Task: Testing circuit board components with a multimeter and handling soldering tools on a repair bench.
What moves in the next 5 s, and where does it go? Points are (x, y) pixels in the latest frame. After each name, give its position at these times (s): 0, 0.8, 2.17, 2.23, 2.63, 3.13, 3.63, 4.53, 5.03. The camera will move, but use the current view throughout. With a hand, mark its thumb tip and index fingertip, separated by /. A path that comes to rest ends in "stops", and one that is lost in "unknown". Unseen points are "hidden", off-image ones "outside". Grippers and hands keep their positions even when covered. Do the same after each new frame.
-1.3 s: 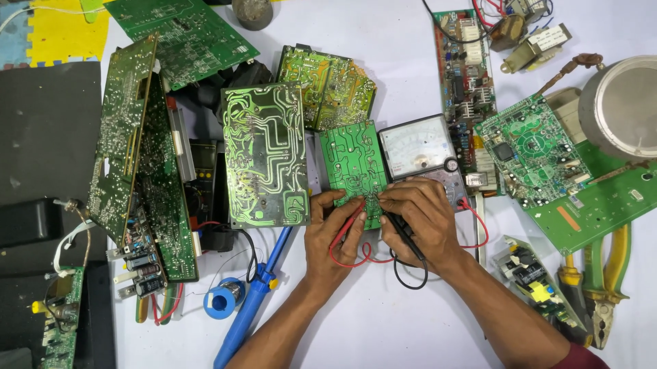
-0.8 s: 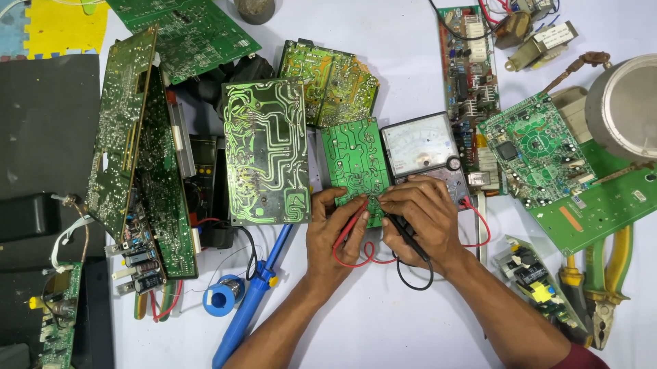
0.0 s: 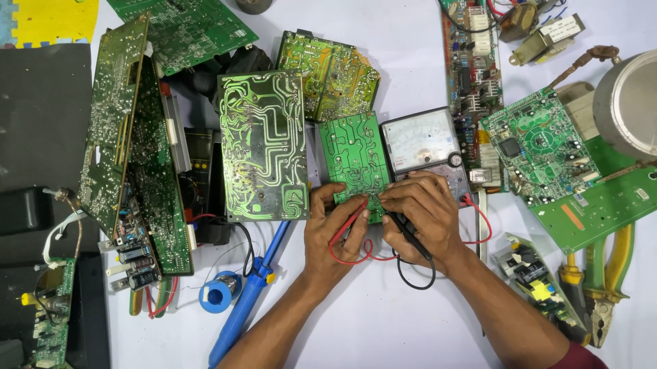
red multimeter probe: (348, 222) (347, 227) (355, 290) stops
black multimeter probe: (410, 235) (413, 236) (435, 232) stops
blue and yellow desoldering pump: (257, 280) (257, 280) (257, 280) (257, 280) (257, 280) (251, 284) (280, 332) (405, 334) (300, 294)
orange soldering iron: hidden hidden outside outside outside outside (643, 276) (467, 360) (568, 245)
left hand: (365, 211)/(366, 199) (368, 215)/(370, 204) (350, 239)/(358, 216) (339, 253)/(357, 228) (269, 304)/(249, 283) (250, 303)/(237, 278) (293, 347)/(290, 316) (397, 337)/(394, 311) (315, 315)/(321, 253)
right hand: (381, 212)/(382, 211) (384, 213)/(383, 211) (446, 214)/(436, 184) (467, 228)/(449, 190) outside unknown

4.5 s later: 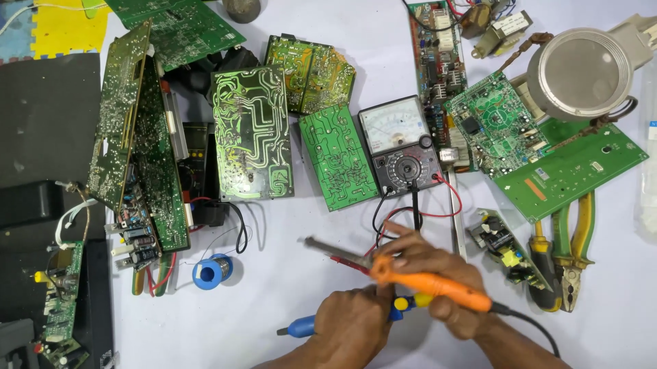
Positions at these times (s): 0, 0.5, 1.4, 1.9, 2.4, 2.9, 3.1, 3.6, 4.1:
blue and yellow desoldering pump: (390, 309) (278, 240) (266, 147) (268, 158) (400, 246) (362, 245) (255, 160) (224, 149) (239, 152)
orange soldering iron: (416, 281) (509, 193) (420, 220) (411, 229) (537, 187) (528, 204) (440, 223) (385, 238) (381, 240)
left hand: (384, 314)/(381, 290) (292, 260)/(300, 216) (259, 165)/(264, 120) (269, 176)/(270, 139) (389, 258)/(393, 243) (356, 259)/(368, 242) (299, 190)/(291, 155) (217, 163)/(227, 125) (243, 168)/(249, 134)
right hand: (452, 299)/(408, 261) (505, 196)/(506, 174) (411, 216)/(411, 207) (402, 229)/(400, 215) (576, 216)/(553, 170) (541, 228)/(537, 202) (440, 223)/(443, 204) (374, 237)/(375, 223) (374, 239)/(373, 225)

